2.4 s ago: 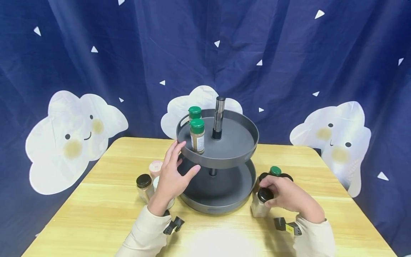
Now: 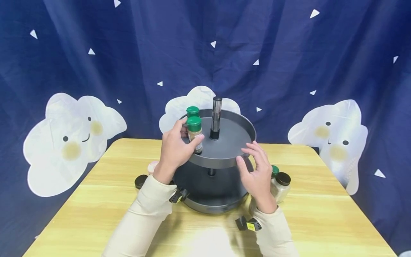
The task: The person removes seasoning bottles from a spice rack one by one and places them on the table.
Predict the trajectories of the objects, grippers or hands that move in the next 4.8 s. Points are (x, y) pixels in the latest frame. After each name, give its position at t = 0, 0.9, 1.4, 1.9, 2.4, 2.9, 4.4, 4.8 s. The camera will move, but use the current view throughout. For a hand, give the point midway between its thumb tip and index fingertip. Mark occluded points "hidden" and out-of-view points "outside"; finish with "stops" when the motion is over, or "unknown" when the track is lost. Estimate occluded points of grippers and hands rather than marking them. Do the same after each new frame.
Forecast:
green-capped spice bottle: (195, 134) (190, 128) (184, 124) (173, 124) (166, 126) (164, 131) (153, 157) (148, 165)
left hand: (194, 128) (188, 124) (183, 120) (170, 119) (163, 121) (161, 126) (151, 153) (146, 160)

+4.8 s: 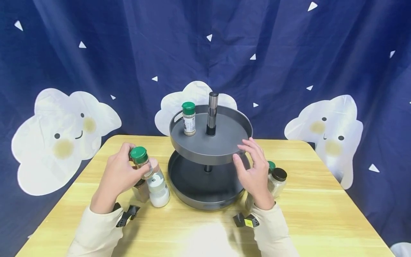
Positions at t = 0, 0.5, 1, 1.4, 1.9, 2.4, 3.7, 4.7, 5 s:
green-capped spice bottle: (143, 163) (137, 172) (135, 181) (138, 189) (142, 196) (143, 199) (144, 202) stops
left hand: (141, 158) (135, 168) (134, 178) (137, 188) (141, 195) (142, 198) (139, 179) (177, 156) (180, 148)

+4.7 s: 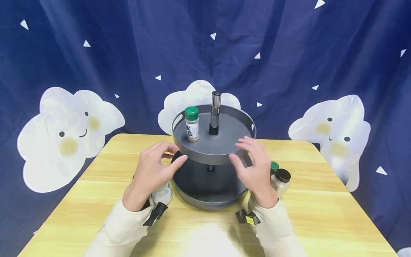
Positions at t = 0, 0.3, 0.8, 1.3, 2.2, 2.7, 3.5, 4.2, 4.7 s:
green-capped spice bottle: (192, 124) (192, 124) (197, 129) (198, 129) (197, 129) (194, 126) (181, 120) (160, 121) (150, 124)
left hand: (179, 156) (182, 148) (190, 125) (195, 122) (194, 122) (191, 119) (177, 114) (156, 116) (145, 118)
right hand: (234, 150) (234, 152) (242, 149) stops

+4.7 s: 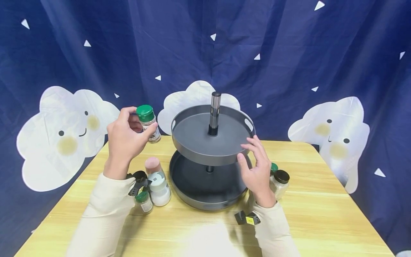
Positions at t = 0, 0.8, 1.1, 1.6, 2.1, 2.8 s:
green-capped spice bottle: (149, 124) (134, 134) (132, 141) (132, 148) (133, 155) (134, 160)
left hand: (145, 118) (129, 127) (126, 134) (127, 143) (128, 151) (131, 155)

